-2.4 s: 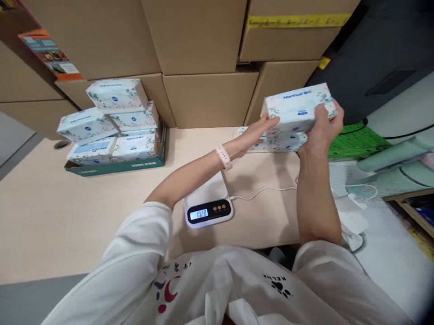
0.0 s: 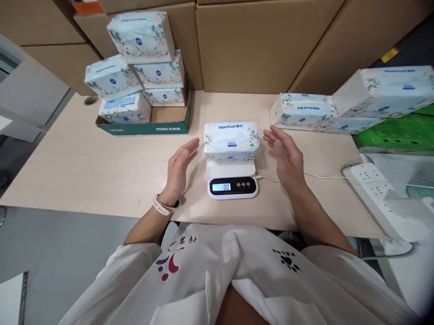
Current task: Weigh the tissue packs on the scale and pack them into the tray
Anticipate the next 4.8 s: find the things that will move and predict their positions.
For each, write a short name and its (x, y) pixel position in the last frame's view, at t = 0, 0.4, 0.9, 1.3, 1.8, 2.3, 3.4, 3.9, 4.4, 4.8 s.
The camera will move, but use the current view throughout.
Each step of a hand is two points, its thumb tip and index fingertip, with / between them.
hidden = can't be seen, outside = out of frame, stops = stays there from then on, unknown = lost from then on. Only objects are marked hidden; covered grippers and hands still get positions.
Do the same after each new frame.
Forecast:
floral tissue pack: (231, 142) (231, 142) (231, 142) (231, 142) (231, 142) (231, 140) (319, 84) stops
floral tissue pack: (141, 37) (141, 37) (141, 37) (141, 37) (141, 37) (141, 37) (141, 37) (165, 52) (200, 76) (231, 139)
left hand: (187, 147)/(198, 140) (172, 140)/(190, 139) (172, 140)/(188, 142) (171, 140)/(187, 142) (171, 139)/(187, 142) (195, 146)/(207, 141) (166, 44)/(165, 32) unknown
right hand: (276, 142)/(267, 127) (285, 143)/(269, 133) (292, 142)/(273, 134) (288, 143)/(267, 137) (284, 145)/(264, 139) (254, 156)/(253, 135) (271, 91)/(273, 72) unknown

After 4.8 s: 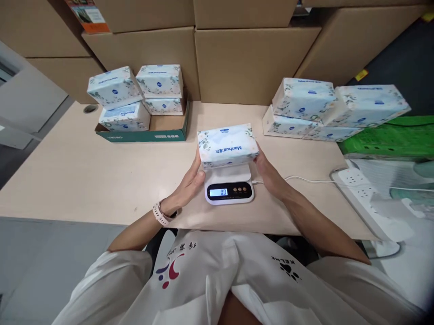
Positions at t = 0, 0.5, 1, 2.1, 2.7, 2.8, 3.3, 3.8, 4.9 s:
floral tissue pack: (227, 146) (226, 148) (226, 148) (226, 148) (226, 148) (226, 148) (226, 148) (228, 147) (372, 66)
left hand: (202, 173)/(204, 141) (179, 162)/(188, 141) unknown
right hand: (257, 159)/(249, 136) (272, 156)/(262, 139) (290, 154)/(275, 138) (289, 155)/(271, 141) (288, 154)/(269, 141) (287, 155)/(269, 141) (285, 156)/(267, 142) (256, 167)/(253, 143) unknown

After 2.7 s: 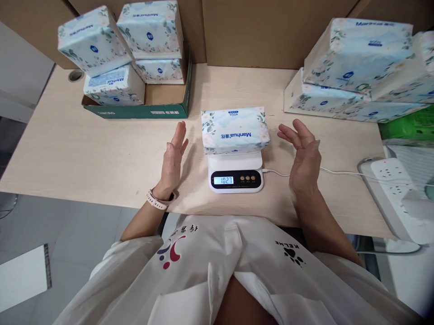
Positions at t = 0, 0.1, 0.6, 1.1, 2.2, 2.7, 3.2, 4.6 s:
floral tissue pack: (235, 130) (235, 130) (235, 130) (236, 128) outside stops
floral tissue pack: (151, 30) (151, 30) (151, 30) (151, 30) (151, 30) (148, 31) (161, 27) (238, 134)
right hand: (316, 141)/(291, 121) (314, 141)/(290, 121) (310, 143)/(288, 122) (270, 155)/(269, 123) unknown

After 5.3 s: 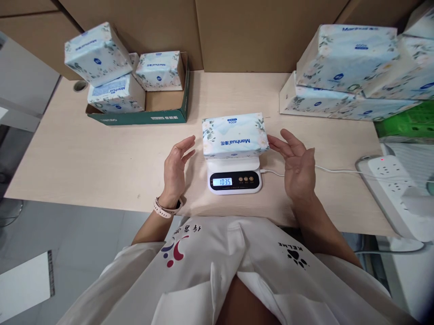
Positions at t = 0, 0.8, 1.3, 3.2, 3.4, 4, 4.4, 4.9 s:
floral tissue pack: (235, 135) (235, 135) (254, 120) outside stops
floral tissue pack: (98, 54) (98, 54) (98, 54) (110, 32) (195, 85) (235, 137) (251, 121) (253, 120)
left hand: (175, 146)/(193, 140) (178, 147)/(195, 144) (222, 154)/(227, 118) (51, 20)/(94, 29) (156, 109)/(173, 77) (202, 144)/(216, 131) unknown
right hand: (315, 146)/(278, 131) (307, 148)/(271, 133) (281, 146)/(288, 108) unknown

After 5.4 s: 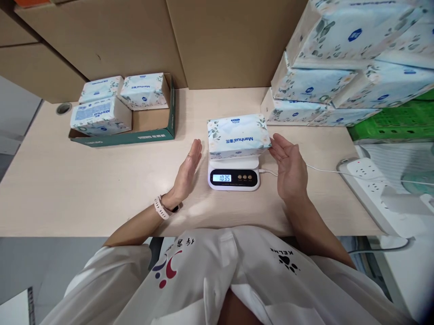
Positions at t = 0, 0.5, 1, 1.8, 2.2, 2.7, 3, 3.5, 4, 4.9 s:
floral tissue pack: (238, 135) (238, 135) (238, 135) (238, 135) (238, 135) (240, 132) (300, 129) (300, 133) (299, 137) (299, 137)
left hand: (189, 153)/(199, 136) (188, 152)/(198, 136) (188, 151)/(198, 137) (190, 152)/(199, 138) (191, 153)/(195, 135) (219, 153)/(217, 126) (260, 163)/(260, 126) (259, 151)/(256, 145) (163, 91)/(163, 84) (140, 92)/(132, 88)
right hand: (297, 142)/(270, 133) (297, 142)/(269, 134) (300, 141)/(270, 135) (298, 141)/(268, 137) (293, 141)/(266, 136) (280, 150)/(266, 131) (329, 130)/(331, 128) unknown

